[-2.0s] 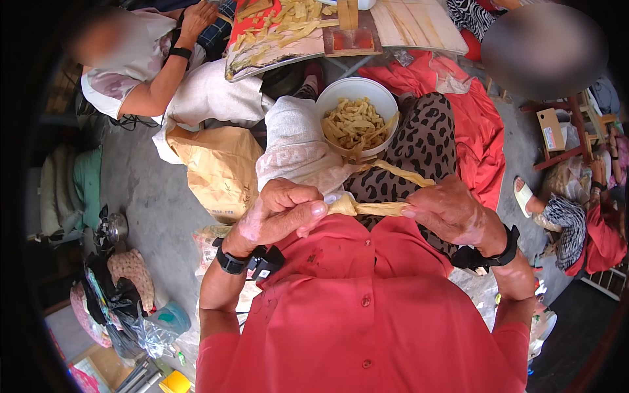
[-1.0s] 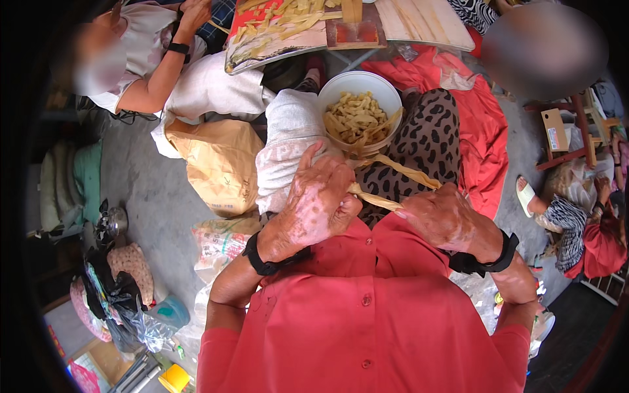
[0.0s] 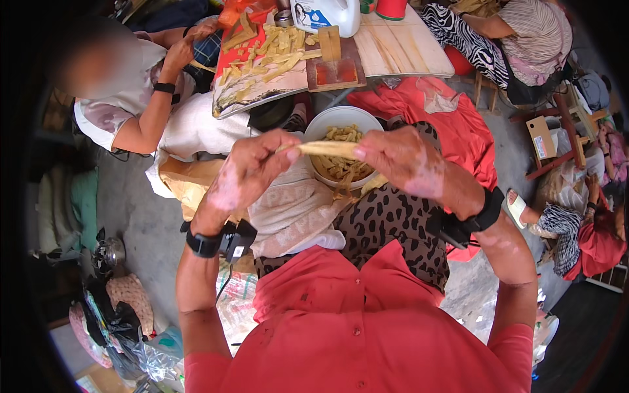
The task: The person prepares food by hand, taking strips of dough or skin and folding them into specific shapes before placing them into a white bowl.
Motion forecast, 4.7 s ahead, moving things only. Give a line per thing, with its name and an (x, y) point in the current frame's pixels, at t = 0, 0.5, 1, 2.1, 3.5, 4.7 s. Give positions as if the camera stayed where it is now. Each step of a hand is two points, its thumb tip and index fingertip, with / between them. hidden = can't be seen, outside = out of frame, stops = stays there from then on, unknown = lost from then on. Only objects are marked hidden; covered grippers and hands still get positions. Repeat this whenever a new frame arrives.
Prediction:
long yellow tofu skin strip: (332, 149) (343, 73) (344, 66) (374, 216) (259, 246) (345, 201)
left hand: (296, 153)/(296, 152) (321, 74)/(319, 81) (326, 66)/(324, 72) (349, 234)/(355, 224) (203, 250)/(218, 256) (323, 228)/(322, 217)
right hand: (361, 160)/(367, 155) (359, 74)/(369, 82) (358, 69)/(363, 78) (366, 241)/(377, 240) (310, 257)/(313, 250) (353, 215)/(342, 217)

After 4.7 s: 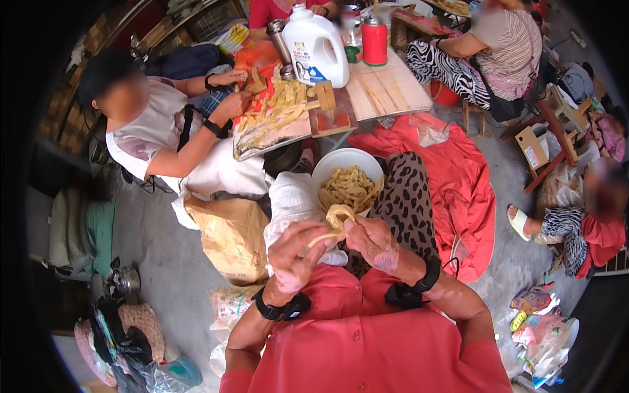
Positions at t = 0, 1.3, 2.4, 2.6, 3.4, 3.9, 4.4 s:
long yellow tofu skin strip: (340, 216) (327, 247) (339, 244) (340, 247) (346, 251) (365, 246) (314, 225)
left hand: (325, 239)/(322, 228) (321, 251)/(329, 247) (326, 247)/(336, 253) (320, 250)/(327, 259) (317, 272)/(318, 261) (345, 276)/(349, 267) (290, 227)/(287, 232)
right hand: (346, 226)/(339, 230) (336, 258)/(340, 255) (347, 254)/(364, 248) (356, 252)/(363, 242) (369, 257)/(372, 254) (368, 268)/(382, 265) (342, 231)/(348, 227)

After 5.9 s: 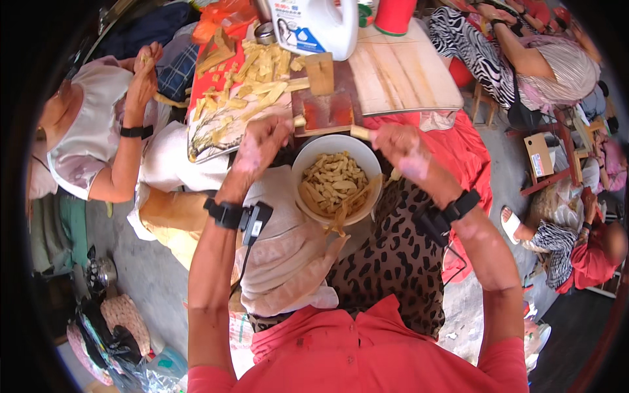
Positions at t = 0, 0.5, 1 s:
long yellow tofu skin strip: (364, 134) (346, 238) (344, 291)
left hand: (288, 126)/(288, 138) (312, 209)/(311, 182) (326, 290)/(330, 286)
right hand: (371, 139)/(378, 146) (359, 245)/(360, 244) (351, 300)/(357, 294)

